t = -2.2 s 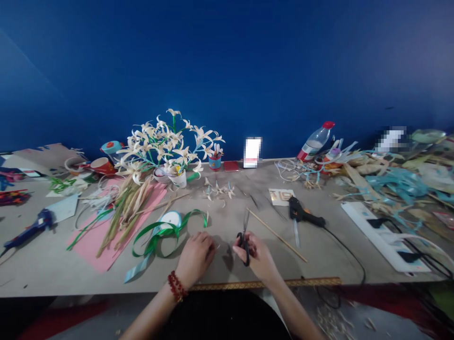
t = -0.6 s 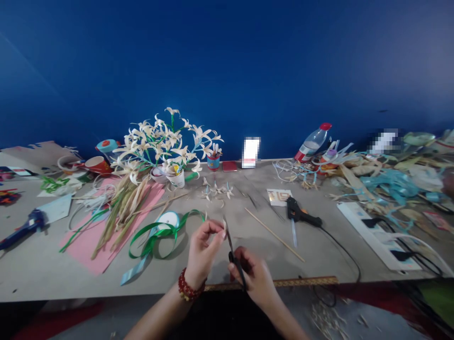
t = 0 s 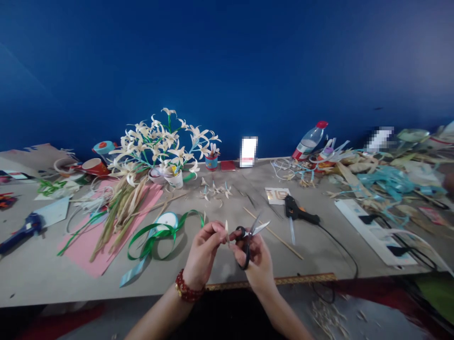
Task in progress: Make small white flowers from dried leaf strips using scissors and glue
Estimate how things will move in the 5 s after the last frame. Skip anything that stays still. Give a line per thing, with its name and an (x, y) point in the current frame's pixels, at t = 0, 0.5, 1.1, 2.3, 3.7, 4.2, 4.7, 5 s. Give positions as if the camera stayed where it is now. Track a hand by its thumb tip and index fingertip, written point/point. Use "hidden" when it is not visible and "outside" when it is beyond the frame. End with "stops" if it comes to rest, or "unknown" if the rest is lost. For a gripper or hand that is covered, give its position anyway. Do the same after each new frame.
black-handled scissors: (248, 238) (244, 243) (233, 256) (232, 252) (253, 236) (258, 232) (239, 256) (237, 257)
small dried leaf petal: (227, 232) (228, 239) (227, 230) (228, 228) (232, 246) (226, 232) (220, 227) (219, 227)
left hand: (226, 232)/(223, 238) (225, 242)/(231, 241) (223, 234)/(222, 236) (224, 230)/(225, 236) (231, 244)/(227, 248) (230, 236)/(228, 238) (224, 231)/(222, 234) (223, 231)/(221, 235)
right hand: (230, 245)/(237, 237) (228, 254)/(234, 245) (227, 263)/(231, 263) (223, 263)/(232, 265) (234, 246)/(239, 236) (234, 239)/(240, 234) (238, 271)/(241, 267) (233, 273)/(241, 267)

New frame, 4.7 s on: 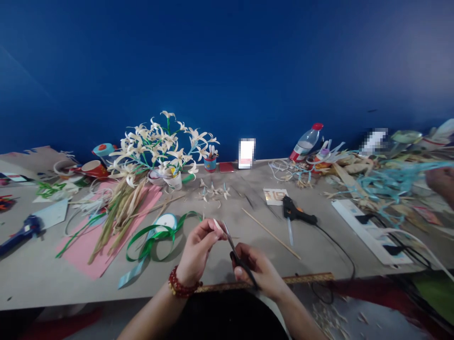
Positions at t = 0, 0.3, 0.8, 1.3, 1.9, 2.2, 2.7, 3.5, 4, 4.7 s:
black-handled scissors: (235, 253) (234, 254) (234, 254) (229, 249) (242, 239) (237, 244) stops
thin wooden stick: (271, 233) (271, 233) (271, 233) (271, 233) (271, 233) (271, 233) (271, 233) (247, 229) (225, 241) (236, 242)
small dried leaf petal: (218, 227) (217, 227) (215, 225) (214, 224) (215, 223) (222, 227) (228, 239) (228, 229) (230, 236) (230, 239)
left hand: (221, 230)/(220, 234) (221, 231)/(219, 235) (219, 229)/(216, 233) (217, 226)/(216, 232) (216, 226)/(216, 228) (218, 230)/(217, 228) (226, 237)/(226, 244) (220, 235)/(221, 242) (221, 246)/(224, 249) (218, 243)/(219, 247)
right hand: (235, 269)/(239, 267) (231, 272)/(239, 267) (231, 269)/(236, 267) (226, 267)/(230, 266) (248, 249)/(250, 243) (241, 252)/(242, 246) (233, 241)/(232, 242) (250, 231)/(247, 234) (226, 243)/(229, 260) (238, 240)/(233, 250)

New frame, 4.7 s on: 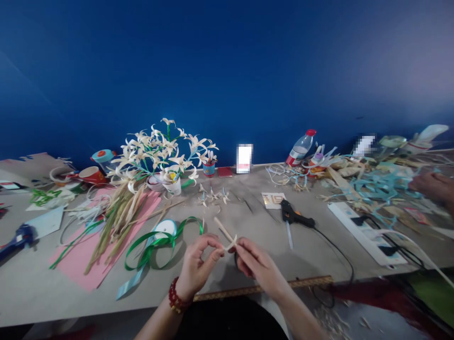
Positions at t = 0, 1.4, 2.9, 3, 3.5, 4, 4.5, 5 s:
thin wooden stick: (238, 246) (228, 253) (265, 245) stops
small dried leaf petal: (232, 244) (229, 247) (206, 223) (206, 224) hidden hidden hidden hidden
left hand: (219, 247)/(221, 252) (220, 252)/(223, 253) (205, 225)/(204, 229) (198, 237)/(197, 246) (159, 250)/(161, 246) (149, 235)/(152, 228) (156, 232)/(161, 230) (150, 225)/(153, 225)
right hand: (239, 244)/(235, 255) (226, 253)/(229, 269) (261, 239)/(256, 235) (261, 238)/(255, 233) (249, 242)/(248, 237) (241, 248)/(241, 243) stops

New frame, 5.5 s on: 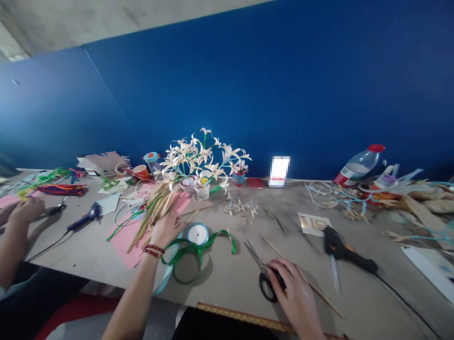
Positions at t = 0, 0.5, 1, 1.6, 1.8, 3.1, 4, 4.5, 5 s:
thin wooden stick: (300, 274) (300, 274) (300, 274) (300, 274) (300, 274) (258, 276) (260, 285) (260, 297) (269, 306)
long dried leaf strip: (166, 205) (166, 209) (267, 295) (269, 268) (256, 261) (278, 260) (270, 256) (242, 262) (256, 290)
left hand: (182, 222)/(181, 221) (180, 227)/(181, 228) (251, 283)/(248, 278) (247, 279)/(243, 281) (243, 269)/(241, 275) (253, 273)/(254, 279) (251, 274)/(248, 280) (251, 281)/(249, 287) (242, 274)/(238, 280)
right hand: (271, 271)/(269, 267) (274, 274)/(270, 268) (259, 292)/(250, 283) (265, 269)/(264, 272) (272, 268)/(270, 265) (257, 273)/(259, 296) (261, 280)/(265, 310) (259, 283)/(267, 316) (273, 294)/(286, 334)

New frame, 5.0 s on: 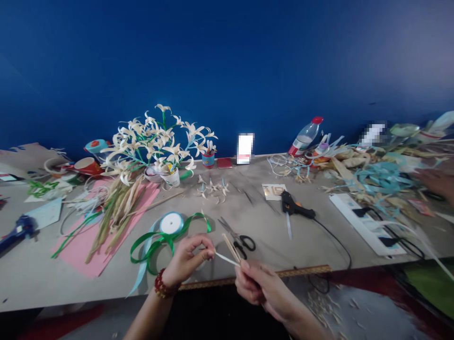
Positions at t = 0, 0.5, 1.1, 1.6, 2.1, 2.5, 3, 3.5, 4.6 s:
thin wooden stick: (241, 267) (280, 279) (231, 255) (251, 268) (340, 265) (237, 255) (233, 254) (238, 266) (259, 219)
long dried leaf strip: (228, 260) (245, 262) (234, 238) (234, 259) (233, 239) (232, 228) (234, 232) (224, 253) (222, 226)
left hand: (215, 250)/(212, 256) (213, 245)/(211, 252) (227, 253)/(226, 257) (217, 249)/(216, 253) (209, 240)/(209, 245) (222, 243)/(223, 247) (224, 250)/(225, 251) (222, 254)/(222, 259) (218, 242)/(217, 243)
right hand: (242, 260)/(254, 286) (281, 264)/(291, 300) (229, 252)/(226, 267) (249, 256)/(259, 285) (328, 252)/(332, 289) (233, 248)/(228, 257) (228, 251)/(224, 264) (232, 257)/(242, 284) (255, 222)/(253, 219)

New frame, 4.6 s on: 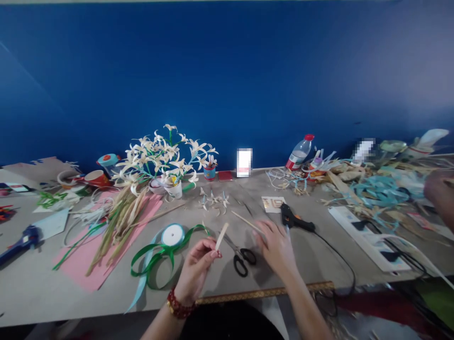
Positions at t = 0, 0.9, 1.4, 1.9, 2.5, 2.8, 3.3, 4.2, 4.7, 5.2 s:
black-handled scissors: (238, 252) (238, 252) (243, 255) (255, 261) (238, 277) (240, 279) (243, 282) (262, 287) (250, 288) (242, 284)
long dried leaf strip: (221, 236) (213, 246) (204, 245) (203, 247) (209, 240) (214, 241) (219, 243) (233, 247) (236, 243) (232, 240)
left hand: (217, 252)/(216, 253) (221, 258)/(220, 261) (211, 247)/(210, 251) (211, 249)/(212, 251) (217, 242)/(220, 240) (221, 242)/(223, 246) (228, 246)/(226, 252) (246, 259)/(244, 264) (238, 257)/(241, 271) (231, 255)/(233, 271)
right hand: (254, 234)/(252, 231) (233, 267)/(235, 275) (252, 261)/(252, 261) (258, 270)/(259, 268) (240, 298)/(237, 286) (242, 297)/(242, 289) (243, 298)/(245, 295) (261, 303)/(258, 294) (250, 306)/(252, 303) (237, 297)/(244, 300)

